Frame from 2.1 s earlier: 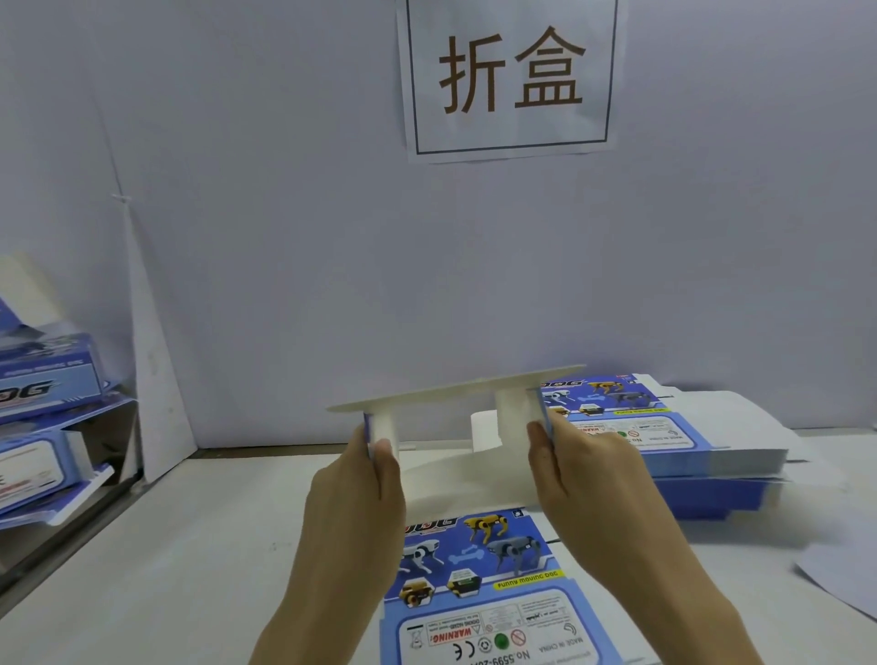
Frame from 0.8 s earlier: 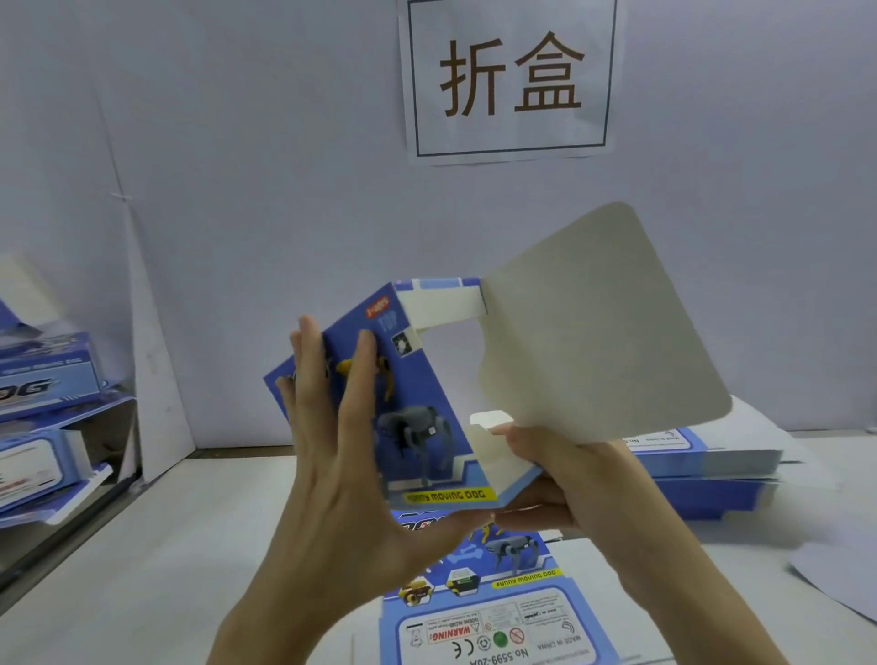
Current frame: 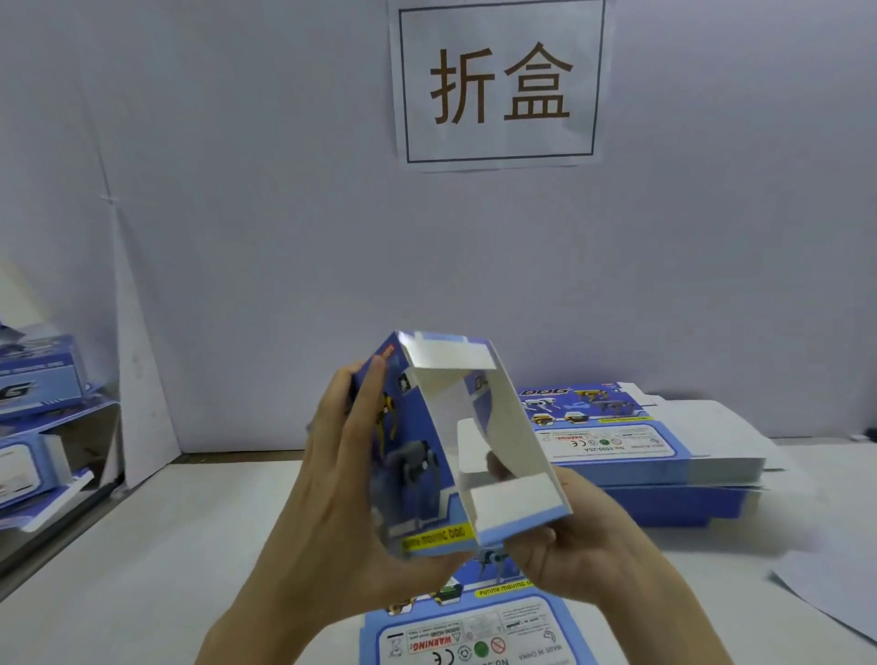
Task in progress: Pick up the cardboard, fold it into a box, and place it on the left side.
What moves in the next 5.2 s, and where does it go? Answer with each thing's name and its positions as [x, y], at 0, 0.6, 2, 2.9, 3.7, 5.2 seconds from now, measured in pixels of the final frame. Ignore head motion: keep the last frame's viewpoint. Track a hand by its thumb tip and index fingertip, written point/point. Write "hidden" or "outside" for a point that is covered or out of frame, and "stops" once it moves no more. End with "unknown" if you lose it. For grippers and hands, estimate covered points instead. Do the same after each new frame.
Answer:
blue robot-dog cardboard box: [438, 441] [397, 440] [404, 476] [374, 475] [363, 438] [343, 434]
left hand: [482, 524]/[396, 356] [452, 553]/[390, 353] [492, 547]/[469, 445] [485, 524]/[453, 434] [438, 495]/[399, 371] [448, 479]/[329, 332]
right hand: [503, 474]/[476, 477] [528, 425]/[513, 426] [552, 400]/[533, 390] [475, 434]/[453, 371] [425, 484]/[434, 402] [443, 470]/[426, 403]

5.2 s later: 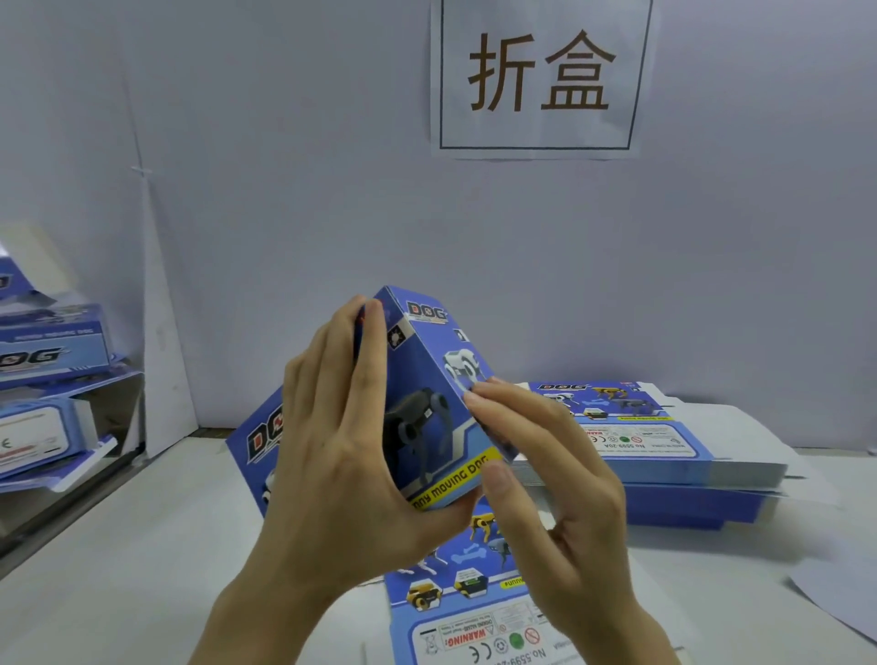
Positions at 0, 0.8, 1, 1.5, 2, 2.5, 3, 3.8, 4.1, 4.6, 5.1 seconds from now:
blue robot-dog cardboard box: [391, 409] [481, 391] [457, 379] [507, 516] [527, 534] [524, 534] [511, 527] [520, 530] [512, 519] [512, 521] [538, 526]
left hand: [495, 458]/[379, 307] [486, 480]/[402, 336] [387, 385]/[373, 372] [491, 527]/[443, 400] [495, 535]/[455, 411] [495, 530]/[460, 421] [486, 529]/[456, 428] [492, 515]/[436, 386] [440, 444]/[462, 373] [426, 455]/[405, 381] [470, 506]/[464, 454]
right hand: [489, 449]/[473, 383] [506, 407]/[623, 322] [539, 431]/[591, 338] [595, 392]/[533, 394] [613, 412]/[568, 409] [610, 407]/[561, 420] [603, 425]/[566, 416] [651, 411]/[630, 392] [627, 433]/[589, 429] [623, 431]/[599, 438] [606, 454]/[594, 413]

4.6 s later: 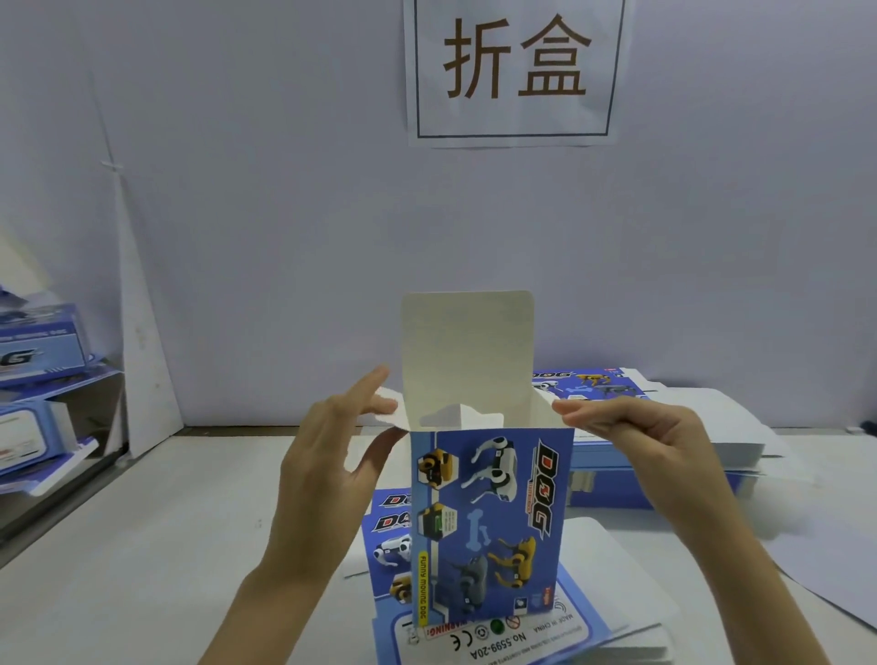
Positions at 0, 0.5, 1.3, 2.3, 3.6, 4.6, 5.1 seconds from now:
blue robot-dog cardboard box: [488, 507] [511, 511] [450, 503] [431, 498] [421, 496] [439, 494] [285, 380]
left hand: [403, 445]/[379, 372] [443, 494]/[435, 442] [450, 532]/[429, 454] [451, 526]/[423, 453] [448, 520]/[421, 447] [437, 576]/[430, 495] [308, 423]/[317, 414]
right hand: [599, 416]/[572, 423] [584, 439]/[570, 398] [575, 342]/[583, 316] [478, 327]/[467, 316] [446, 327]/[430, 321] [473, 292]/[468, 273] [409, 654]/[369, 569]

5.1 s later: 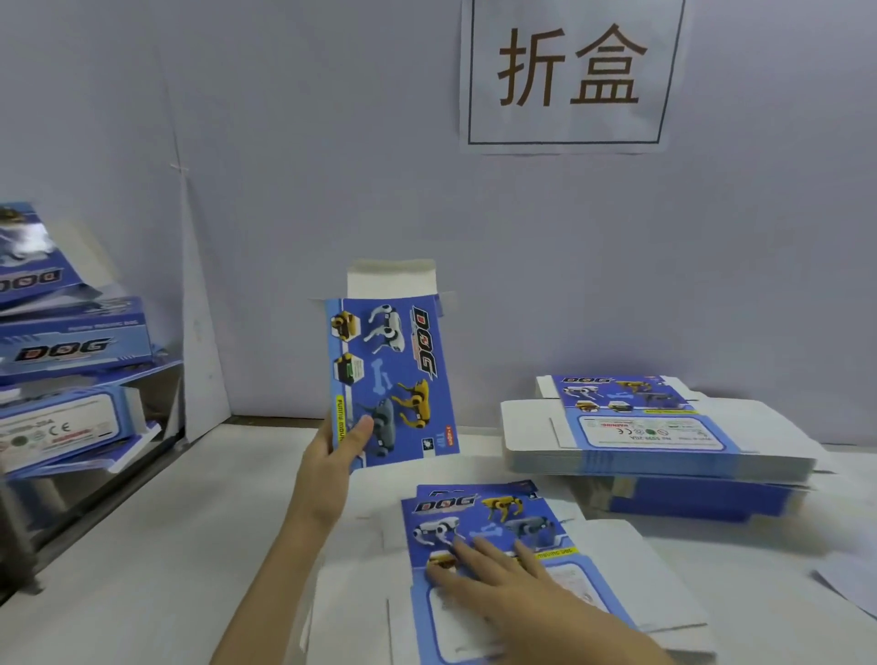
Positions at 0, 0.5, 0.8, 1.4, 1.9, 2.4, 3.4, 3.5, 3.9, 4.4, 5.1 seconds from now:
blue robot-dog cardboard box: [391, 377] [60, 183] [384, 421] stops
blue robot-dog cardboard box: [504, 573] [504, 573] [472, 533] [523, 378] [520, 399] [526, 393] [527, 383] [529, 379] [522, 387] [516, 345] [519, 344]
left hand: [366, 418]/[373, 409] [110, 248]/[153, 269] [393, 432]/[396, 435] [338, 349]/[350, 338] [456, 392]/[417, 353] [435, 393]/[412, 368] [463, 405]/[429, 363] [475, 412]/[431, 363] [435, 399]/[415, 373] [478, 475]/[461, 390] [495, 402]/[466, 384]
right hand: [458, 642]/[420, 559] [416, 598]/[401, 524] [425, 600]/[415, 540] [609, 343]/[582, 351] [569, 374]/[555, 371] [573, 373]/[570, 353] [572, 375]/[573, 349] [560, 373]/[571, 342] [523, 414]/[587, 326] [524, 427]/[562, 341] [499, 415]/[509, 368]

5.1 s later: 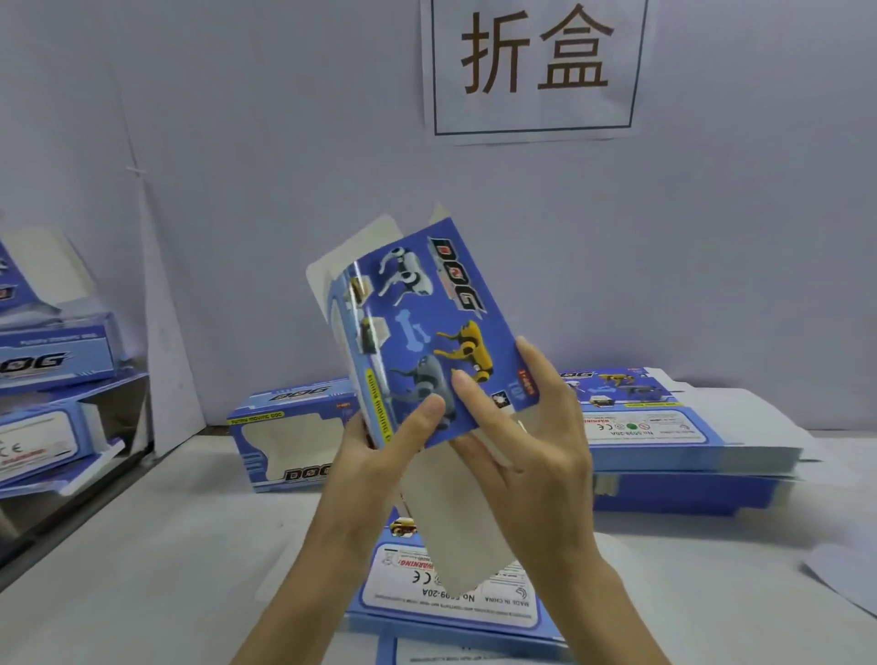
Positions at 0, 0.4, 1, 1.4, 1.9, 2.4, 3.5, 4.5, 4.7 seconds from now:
blue robot-dog cardboard box: [432, 343] [469, 376] [459, 406] [473, 419] [469, 418] [441, 407] [506, 402] [480, 396] [468, 411]
left hand: [448, 405]/[427, 385] [433, 474]/[414, 436] [400, 425]/[412, 423] [433, 432]/[433, 414] [398, 405]/[422, 403] [411, 398]/[349, 327] [450, 506]/[405, 376] [410, 440]/[387, 350] [434, 413]/[417, 364]
right hand: [458, 419]/[467, 368] [499, 409]/[528, 356] [544, 393]/[533, 375] [561, 379]/[541, 367] [555, 378]/[542, 366] [465, 452]/[507, 368] [637, 352]/[538, 356] [510, 428]/[519, 465] [501, 447]/[498, 454]

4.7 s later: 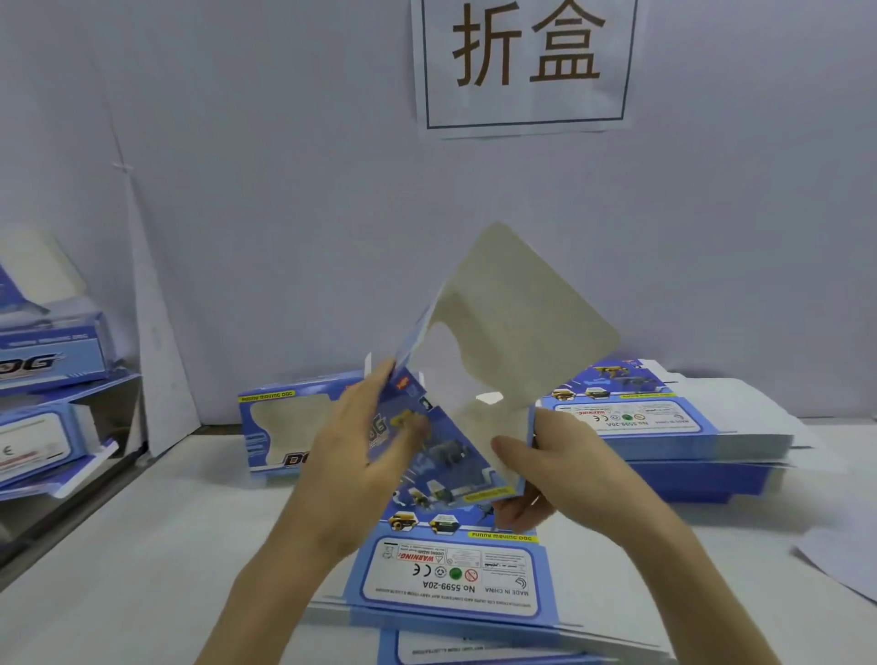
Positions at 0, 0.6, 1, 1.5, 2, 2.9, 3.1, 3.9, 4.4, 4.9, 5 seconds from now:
blue robot-dog cardboard box: [466, 404] [482, 438] [462, 417] [433, 438] [488, 362] [445, 394] [453, 398] [421, 449] [416, 429] [442, 424] [433, 431]
left hand: [431, 407]/[414, 358] [452, 494]/[433, 357] [436, 421]/[432, 379] [341, 415]/[345, 413] [390, 369]/[333, 321] [465, 500]/[375, 312] [478, 500]/[373, 309] [456, 514]/[384, 321] [472, 506]/[416, 338] [487, 521]/[462, 346] [490, 526]/[477, 371]
right hand: [498, 439]/[495, 447] [545, 383]/[563, 417] [523, 394]/[552, 431] [493, 411]/[501, 434] [526, 396]/[530, 387] [537, 367]/[531, 389] [558, 362]/[527, 352] [561, 375]/[560, 325] [590, 352]/[551, 350] [588, 353]/[557, 326] [564, 347]/[550, 331]

